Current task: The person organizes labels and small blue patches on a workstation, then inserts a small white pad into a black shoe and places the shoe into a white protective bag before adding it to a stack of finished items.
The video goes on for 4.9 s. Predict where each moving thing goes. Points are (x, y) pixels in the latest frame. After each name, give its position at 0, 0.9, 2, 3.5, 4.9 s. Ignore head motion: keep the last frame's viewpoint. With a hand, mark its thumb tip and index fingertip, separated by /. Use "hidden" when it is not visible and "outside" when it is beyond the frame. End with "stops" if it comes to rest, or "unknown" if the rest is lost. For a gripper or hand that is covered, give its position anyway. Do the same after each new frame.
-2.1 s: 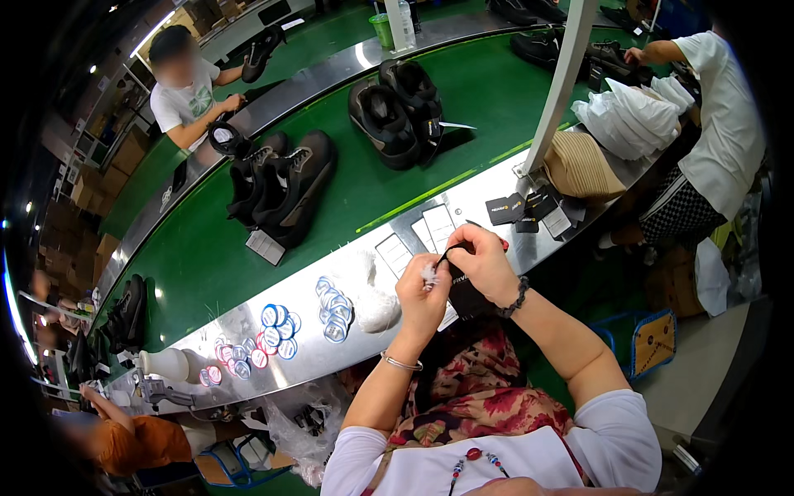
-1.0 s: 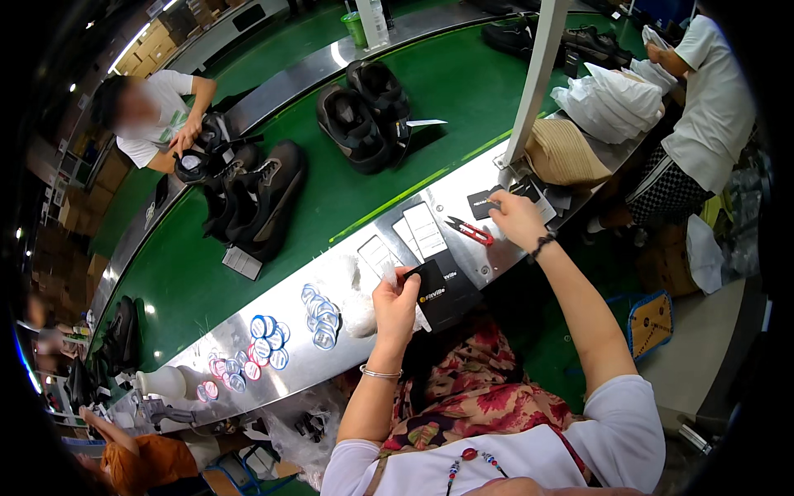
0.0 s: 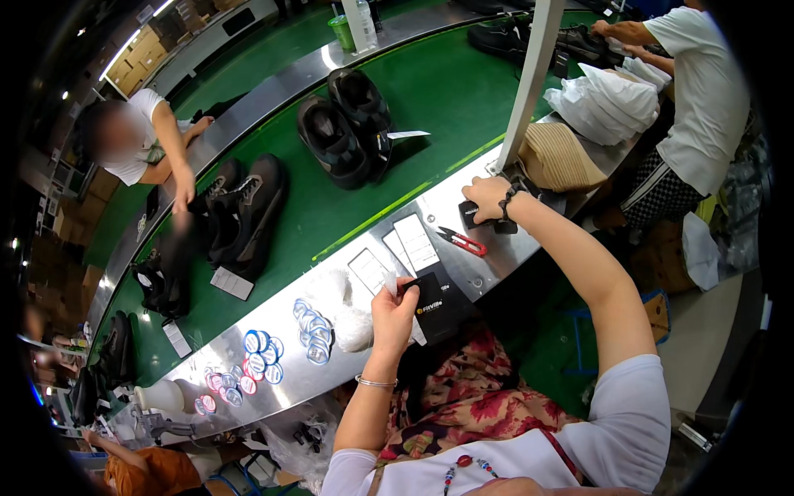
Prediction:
bunch of white plastic tag fasteners: (391, 284) (380, 279) (378, 290) (379, 298) (412, 280)
long black hang tag set: (431, 309) (436, 300) (433, 307) (429, 307) (523, 204)
small black brand tag: (473, 213) (435, 267) (423, 284) (421, 291) hidden
left hand: (417, 287)/(416, 281) (406, 275)/(406, 269) (400, 285)/(400, 281) (411, 295)/(414, 295) (431, 279)/(433, 278)
right hand: (479, 216)/(474, 197) (438, 262)/(441, 245) (434, 276)/(440, 270) (428, 300)/(429, 298) (504, 167)/(505, 165)

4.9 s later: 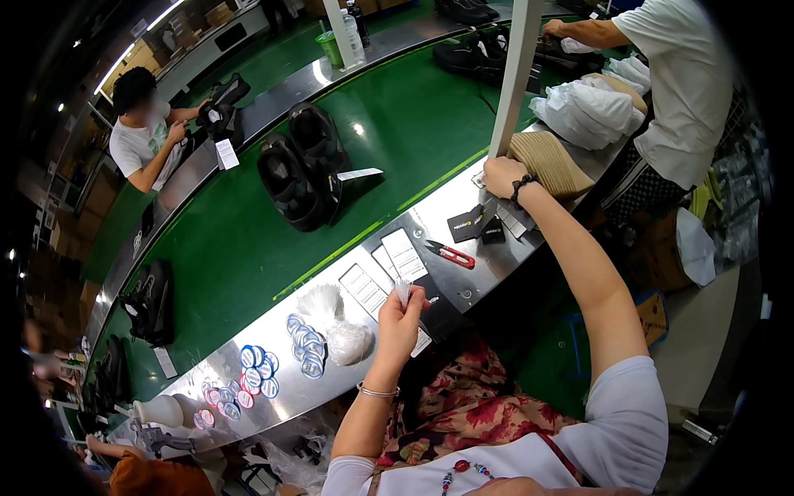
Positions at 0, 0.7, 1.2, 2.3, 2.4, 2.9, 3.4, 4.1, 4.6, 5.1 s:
bunch of white plastic tag fasteners: (402, 293) (399, 292) (399, 292) (396, 295) (396, 294) (375, 300) (356, 308) (343, 314) (345, 317) (401, 354)
black sneaker: (466, 60) (466, 60) (466, 60) (466, 60) (466, 60) (466, 60) (378, 95) (377, 120) stops
black sneaker with hang tag: hidden hidden (464, 82) (464, 82) (464, 82) (464, 82) (464, 82) (447, 75) (401, 82) (374, 130)
left hand: (420, 291)/(423, 290) (416, 289)/(420, 290) (417, 291)/(420, 292) (414, 292)/(417, 294) (414, 293)/(417, 295) (395, 298)/(399, 300) (374, 303)/(378, 303) (361, 308)/(365, 306) (347, 297)/(357, 291) (391, 317)/(409, 324)
right hand: (491, 177)/(492, 176) (497, 180)/(503, 182) (496, 175)/(501, 177) (494, 181)/(496, 180) (493, 182)/(496, 181) (444, 134)/(452, 120) (396, 122)/(407, 108) (451, 96)/(457, 93) (421, 71)/(418, 67) (407, 298)/(400, 301)

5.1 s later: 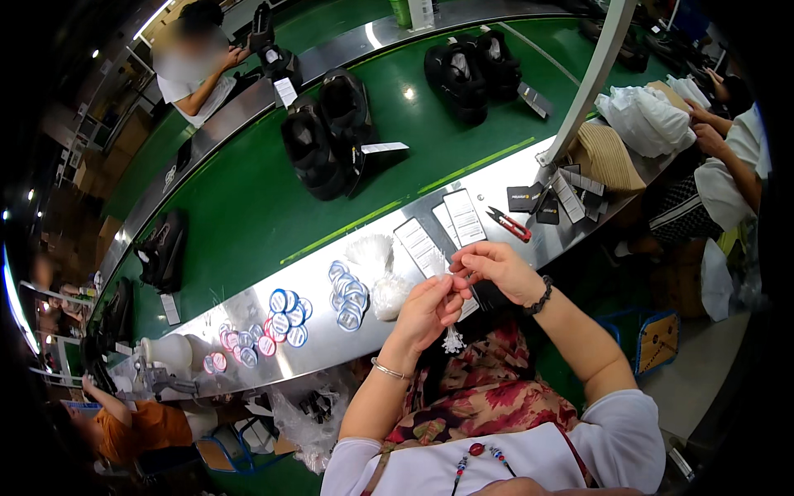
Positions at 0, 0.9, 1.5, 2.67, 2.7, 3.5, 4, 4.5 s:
bunch of white plastic tag fasteners: (449, 316) (437, 317) (438, 313) (429, 279) (427, 275) (419, 283) (436, 291) (444, 291)
long black hang tag set: (469, 226) (469, 226) (469, 226) (480, 257) (480, 257) (474, 304) (465, 296) (472, 309)
left hand: (446, 276)/(462, 287) (444, 301)/(455, 306) (441, 296)/(454, 301) (433, 265)/(447, 275) (433, 264)/(448, 273) (457, 295)/(443, 273) (447, 288)/(445, 277) (456, 300)/(459, 295)
right hand: (466, 260)/(456, 262) (457, 286)/(454, 288) (454, 280)/(452, 282) (480, 240)/(491, 238) (481, 239)/(491, 237) (467, 269)/(469, 263) (469, 279)/(466, 271) (465, 293)/(468, 289)

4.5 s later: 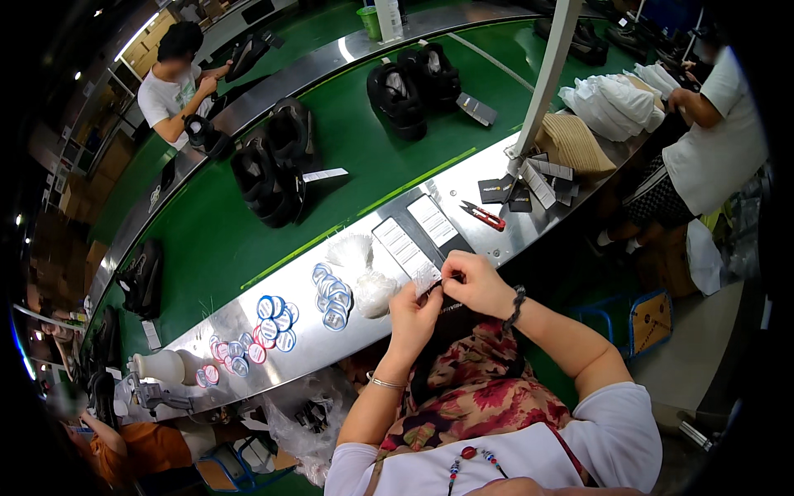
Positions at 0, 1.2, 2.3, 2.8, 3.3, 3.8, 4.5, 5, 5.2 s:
bunch of white plastic tag fasteners: (426, 281) (403, 262) (407, 277) (393, 271) (402, 267) (393, 269) (392, 260) (399, 269) (401, 263)
long black hang tag set: (454, 298) (447, 280) (440, 288) (432, 286) (445, 282) (437, 286) (441, 287) (437, 290) (441, 283)
small black brand tag: (493, 191) (493, 191) (493, 191) (493, 191) (493, 191) (493, 191) (492, 198) (492, 198) (478, 205)
red thread snips: (485, 216) (474, 207) (441, 261) (470, 216) (468, 224) (481, 232) stops
left hand: (437, 289)/(440, 285) (430, 263)/(431, 262) (423, 272)/(419, 269) (419, 271)/(417, 261) (428, 265)/(426, 261) (420, 267)/(418, 264) stops
right hand: (446, 281)/(448, 277) (481, 219)/(484, 216) (445, 272)/(452, 281) (485, 228)/(487, 224) (481, 235)/(483, 234) (494, 195)/(492, 188) (489, 192)/(481, 185) (489, 186)/(480, 179) (475, 206)/(477, 197)

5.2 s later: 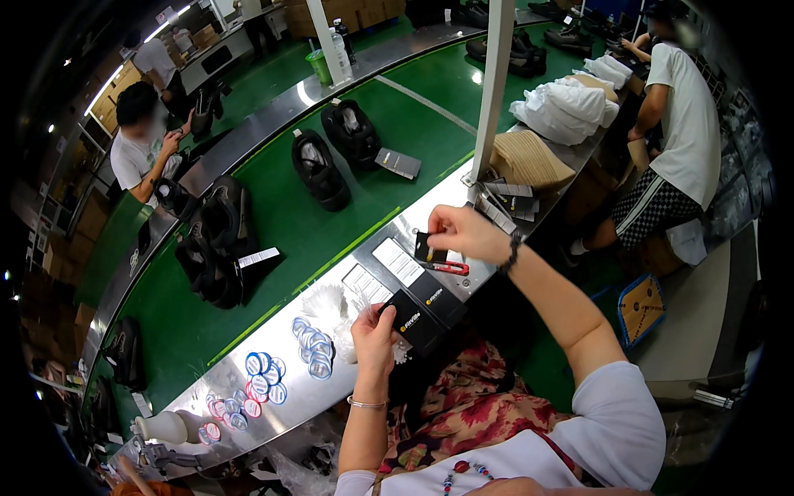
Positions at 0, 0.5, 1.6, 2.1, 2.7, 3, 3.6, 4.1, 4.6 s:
bunch of white plastic tag fasteners: (371, 310) (363, 312) (369, 316) (384, 326) (383, 318) (352, 312) (398, 324) (409, 323) (409, 327)
long black hang tag set: (413, 322) (407, 326) (401, 330) (401, 321) (417, 327) (444, 304) (485, 240) (478, 245) (478, 245)
small black brand tag: (431, 248) (404, 300) (391, 309) (393, 309) hidden hidden hidden hidden hidden
left hand: (391, 307)/(389, 305) (389, 308)/(388, 306) (389, 313)/(388, 309) (397, 319)/(394, 316) (401, 321)/(404, 329) (365, 305)/(371, 312) (406, 304)/(412, 300) (405, 300)/(418, 306) (405, 303)/(421, 305)
right hand: (433, 245)/(434, 236) (421, 287)/(425, 281) (403, 315)/(386, 290) (400, 313)/(393, 310) (414, 333)/(414, 328) (458, 305)/(453, 301) (486, 222)/(493, 220) (487, 216)/(487, 209) (429, 285)/(427, 285)

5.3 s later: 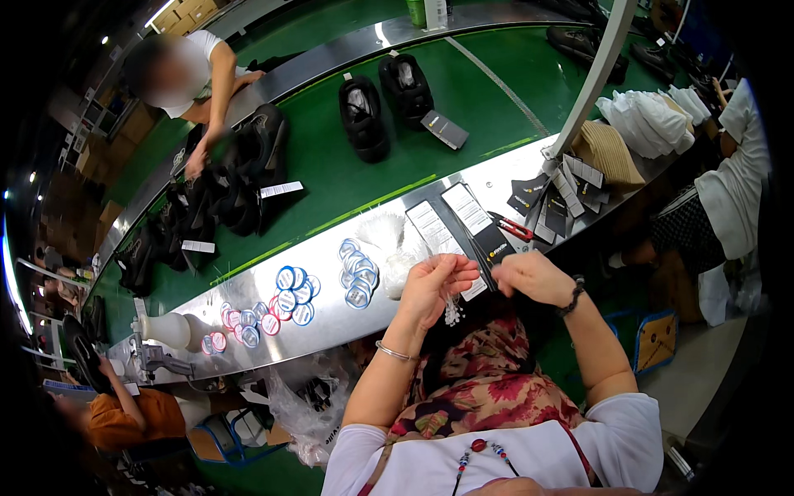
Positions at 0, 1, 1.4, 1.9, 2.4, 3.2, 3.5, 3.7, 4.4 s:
bunch of white plastic tag fasteners: (449, 294) (408, 309) (391, 305) (360, 258) (382, 257) (355, 281) (326, 300) (338, 297) (311, 293)
round blue label: (357, 296) (357, 296) (357, 296) (357, 296) (357, 296) (357, 296) (357, 296) (361, 298) (336, 299)
left hand: (451, 256)/(464, 259) (407, 283)/(420, 284) (370, 281)/(384, 282) (379, 250)/(383, 252) (401, 251)/(393, 250) (349, 264)/(362, 265) (336, 285)/(342, 285) (360, 295)/(349, 295) (337, 294)/(334, 295)
right hand: (498, 277)/(511, 289) (417, 301)/(418, 298) (420, 231)/(417, 232) (380, 207)/(387, 207) (380, 205)/(394, 208) (390, 199)/(395, 199) (377, 202)/(387, 200) (377, 239)/(382, 237) (358, 292)/(359, 285)

